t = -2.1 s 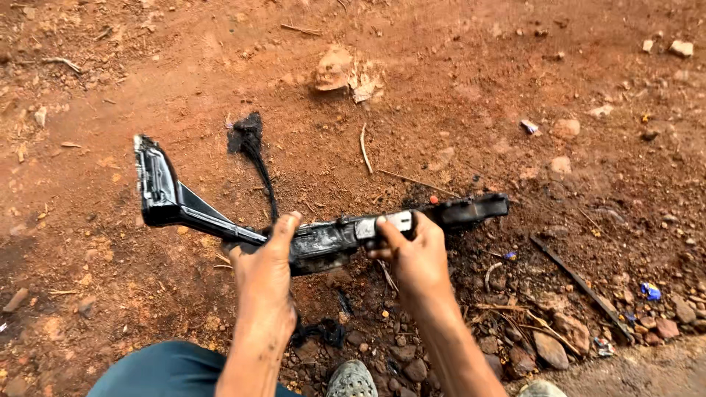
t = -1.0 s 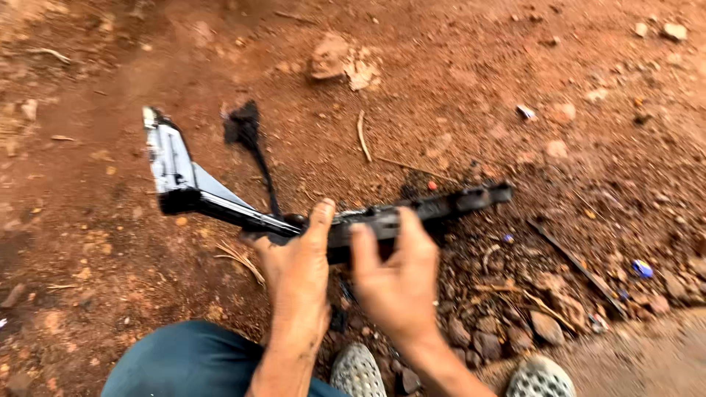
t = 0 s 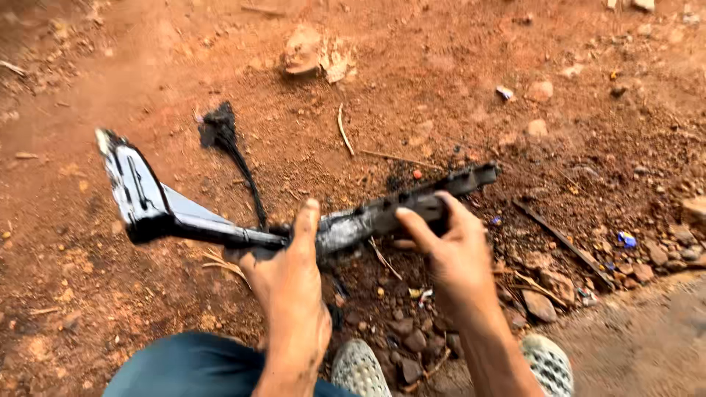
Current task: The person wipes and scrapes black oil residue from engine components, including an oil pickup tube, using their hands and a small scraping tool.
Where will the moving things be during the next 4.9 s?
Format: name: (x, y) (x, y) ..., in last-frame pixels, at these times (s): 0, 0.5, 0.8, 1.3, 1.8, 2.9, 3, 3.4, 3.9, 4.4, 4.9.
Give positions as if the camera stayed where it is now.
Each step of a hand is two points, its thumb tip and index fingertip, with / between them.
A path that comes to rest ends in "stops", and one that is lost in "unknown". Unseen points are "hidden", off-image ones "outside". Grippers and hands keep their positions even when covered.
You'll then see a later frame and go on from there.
small flat metal scraper: (414, 212) (412, 221) (404, 222) (416, 224) (404, 227) (408, 219) (409, 216) (408, 217) (406, 221) (413, 220) (410, 229)
left hand: (310, 210)/(257, 216) (313, 215)/(244, 217) (309, 215)/(252, 221) (317, 219)/(248, 221) (304, 214)/(268, 223) (303, 224)/(257, 230) (301, 225)/(261, 230) (302, 223)/(265, 230) (305, 224)/(256, 229) (300, 212)/(258, 223) (297, 211)/(258, 228)
right hand: (408, 213)/(410, 211) (395, 216)/(402, 221) (380, 223)/(387, 221) (391, 224)/(403, 223) (385, 227)/(396, 222) (391, 216)/(399, 220) (393, 213)/(402, 216) (386, 216)/(394, 215) (391, 221)/(398, 220) (402, 217)/(410, 215) (384, 227)/(399, 226)

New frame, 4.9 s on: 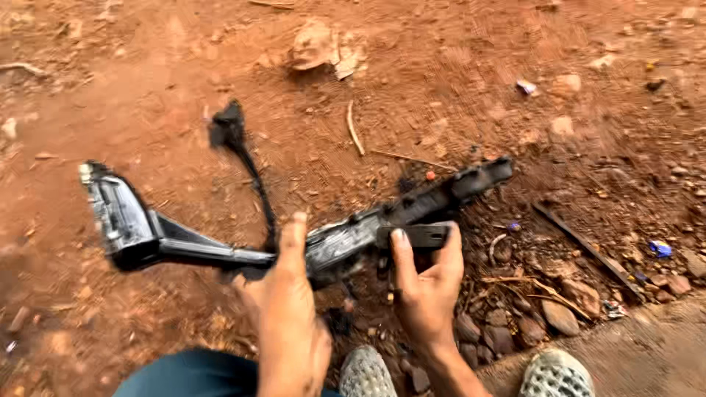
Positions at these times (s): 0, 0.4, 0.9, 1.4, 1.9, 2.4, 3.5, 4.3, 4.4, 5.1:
black oil pickup tube assembly: (296, 255) (290, 250) (307, 251) (310, 262) (304, 261) (309, 263) (308, 257) (304, 243) (301, 240) (292, 226)
small flat metal scraper: (415, 236) (400, 239) (409, 234) (426, 232) (427, 242) (440, 252) (397, 243) (366, 272) (354, 273) (347, 279)
left hand: (294, 218)/(254, 234) (291, 213)/(255, 231) (317, 218)/(268, 223) (327, 224)/(279, 234) (335, 225)/(271, 229) (337, 224)/(286, 229) (315, 221)/(297, 229) (307, 207)/(282, 216) (301, 201)/(268, 207) (292, 191)/(273, 195)
right hand: (387, 234)/(403, 232) (371, 240)/(391, 238) (369, 234)/(384, 237) (384, 235)/(400, 239) (388, 247)/(403, 244) (401, 252)/(416, 242) (368, 250)/(381, 250) (375, 279)/(385, 263) (377, 285)/(369, 270) (351, 280)/(343, 263)

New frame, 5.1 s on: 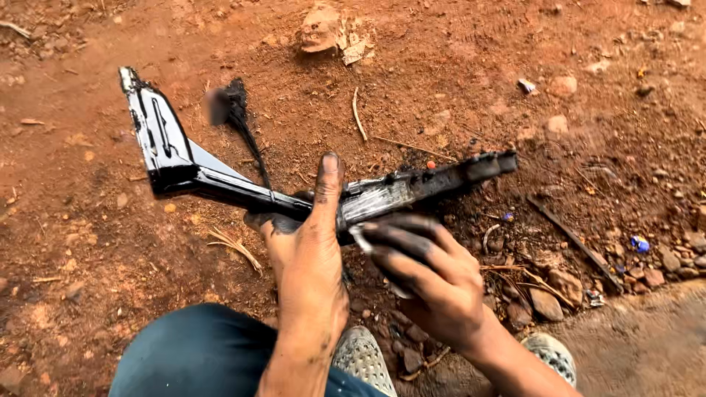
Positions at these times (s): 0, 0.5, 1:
black oil pickup tube assembly: (320, 208) (326, 207) (328, 221)
left hand: (327, 173)/(300, 178) (336, 176)/(316, 190) (334, 183)/(299, 191)

